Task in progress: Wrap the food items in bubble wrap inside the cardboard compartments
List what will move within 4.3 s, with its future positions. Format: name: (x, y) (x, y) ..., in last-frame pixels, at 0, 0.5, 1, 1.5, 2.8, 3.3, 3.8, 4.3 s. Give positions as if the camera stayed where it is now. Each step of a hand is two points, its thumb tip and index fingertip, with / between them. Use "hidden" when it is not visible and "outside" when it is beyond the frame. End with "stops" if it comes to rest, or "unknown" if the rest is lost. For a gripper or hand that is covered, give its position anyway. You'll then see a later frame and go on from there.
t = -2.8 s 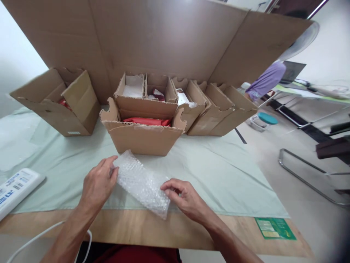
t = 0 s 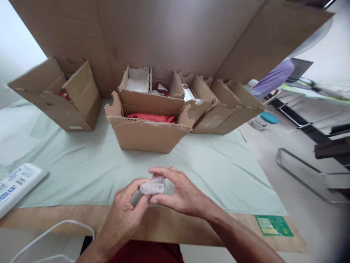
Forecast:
small bubble wrap sheet: (152, 187) (219, 85) (154, 106) hidden hidden hidden (95, 157) (95, 157)
cardboard box with red packets: (149, 125) (152, 121) (149, 127) (147, 122) (132, 115) (103, 120) (80, 144) (79, 134)
left hand: (146, 192)/(151, 185) (136, 133)/(141, 121) (131, 147)/(140, 141) (133, 145)/(141, 138) (101, 134)/(85, 111) (60, 155)/(26, 126) (112, 192)/(69, 176) (118, 181)/(82, 163)
right hand: (150, 200)/(149, 173) (218, 99)/(226, 91) (157, 102)/(154, 101) (131, 126)/(133, 133) (182, 147)/(188, 117) (166, 133)/(161, 109) (113, 110)/(118, 96) (112, 106)/(110, 96)

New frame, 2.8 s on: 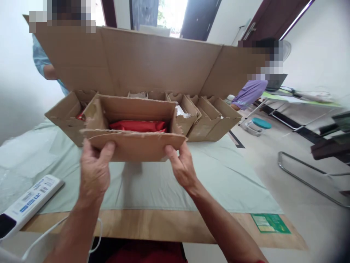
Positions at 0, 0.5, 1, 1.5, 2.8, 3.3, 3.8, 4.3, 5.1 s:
cardboard box with red packets: (136, 130) (116, 134) (94, 153) (94, 145) (108, 113) stops
cardboard box with red and white packets: (68, 117) (68, 117) (68, 117) (68, 117) (68, 117) (75, 118) (85, 157) (140, 158) (136, 138)
left hand: (116, 143)/(105, 129) (94, 156)/(74, 140) (120, 192)/(88, 178) (124, 183)/(98, 168) (130, 193)/(130, 178) (111, 188)/(108, 177) (67, 199)/(49, 191) (120, 184)/(114, 175) (130, 194)/(127, 176)
right hand: (171, 149)/(175, 129) (158, 140)/(155, 125) (120, 127)/(123, 116) (120, 124)/(118, 116) (93, 131)/(91, 117) (83, 125)/(80, 124) (131, 151)/(123, 154) (169, 182)/(167, 170) (108, 168)/(103, 171)

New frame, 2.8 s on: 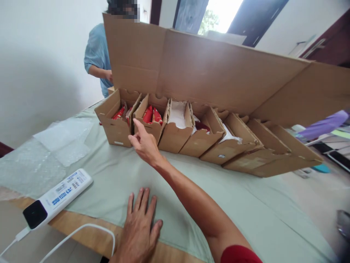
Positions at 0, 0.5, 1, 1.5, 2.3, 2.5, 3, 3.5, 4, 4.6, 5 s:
cardboard box with red and white packets: (119, 118) (112, 120) (125, 181) (187, 190) (182, 161) stops
large bubble wrap sheet: (66, 140) (66, 140) (66, 140) (66, 140) (66, 140) (66, 140) (60, 142) (66, 141) (162, 204) (183, 218) (181, 215)
left hand: (154, 218)/(156, 199) (137, 209)/(135, 193) (97, 215)/(80, 197) (152, 212)/(144, 194) (155, 221)/(153, 197) (158, 223)/(156, 199) (153, 223)/(155, 202) (140, 217)/(142, 199) (133, 202)/(134, 204) (130, 195)/(112, 180) (160, 216)/(161, 211)
right hand: (132, 137)/(132, 122) (122, 129)/(119, 126) (175, 177)/(165, 178) (211, 229)/(204, 206) (143, 188)/(136, 189) (93, 161)/(86, 161) (86, 153)/(84, 152) (84, 157)/(84, 159) (211, 224)/(206, 224) (245, 223)/(237, 215) (204, 214)/(202, 214)

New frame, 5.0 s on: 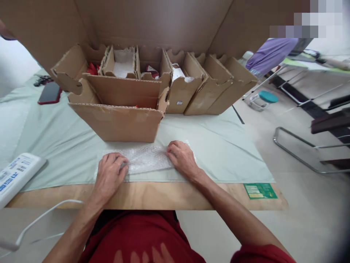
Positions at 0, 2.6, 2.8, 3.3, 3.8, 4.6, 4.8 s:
cardboard box with red and white packets: (121, 110) (130, 111) (127, 109) stops
large bubble wrap sheet: (147, 159) (144, 175) (144, 175) (138, 174) (134, 172) (133, 174) (131, 171)
left hand: (126, 165)/(128, 161) (115, 139)/(97, 113) (118, 151)/(103, 129) (105, 167)/(104, 155) (93, 156)/(92, 145) (130, 169)/(124, 153) (135, 163)/(131, 147)
right hand: (167, 152)/(166, 153) (158, 138)/(158, 123) (164, 144)/(161, 133) (145, 161)/(143, 151) (167, 146)/(165, 148) (169, 165)/(171, 146) (153, 167)/(154, 147)

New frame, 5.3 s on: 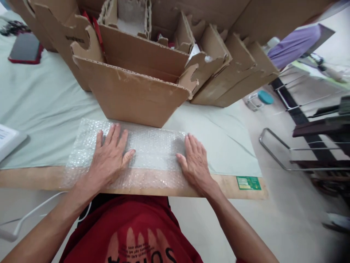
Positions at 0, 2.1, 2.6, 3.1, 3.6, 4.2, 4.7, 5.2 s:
large bubble wrap sheet: (134, 157) (139, 154) (142, 152) (140, 153) (110, 155) (91, 148) (82, 131) (81, 134)
left hand: (134, 148)/(128, 130) (81, 170)/(86, 165) (96, 149)/(89, 151) (93, 153)/(81, 154) (64, 108)/(46, 100) (90, 183)/(98, 167) (82, 153)/(77, 141) (91, 169)/(93, 158)
right hand: (173, 153)/(179, 135) (200, 169)/(197, 172) (191, 157)/(197, 146) (186, 154)/(184, 144) (140, 184)/(143, 182) (109, 171)/(110, 174) (112, 158)/(102, 152) (110, 153)/(102, 154)

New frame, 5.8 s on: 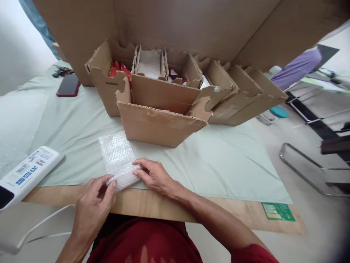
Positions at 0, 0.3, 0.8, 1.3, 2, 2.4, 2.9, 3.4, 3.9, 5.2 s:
cardboard box with red and white packets: (161, 114) (161, 114) (161, 114) (161, 114) (161, 114) (161, 114) (163, 114) (161, 112) (163, 112) (139, 83)
large bubble wrap sheet: (119, 159) (117, 159) (119, 163) (120, 170) (140, 173) (202, 152) (229, 83) (177, 106) hidden (192, 74)
left hand: (113, 182)/(113, 179) (113, 177)/(111, 173) (110, 177)/(109, 170) (113, 174)/(108, 164) (133, 179)/(132, 168) (167, 164)/(172, 133) (156, 138)/(166, 135) (155, 136)/(167, 132) (157, 133)/(166, 130) (104, 105)/(77, 75)
right hand: (134, 171)/(131, 165) (136, 182)/(128, 176) (131, 179)/(128, 165) (130, 172)/(128, 160) (142, 187)/(142, 163) (200, 158)/(195, 147) (237, 83)/(233, 74) (179, 104)/(178, 107) (174, 112)/(174, 113) unknown

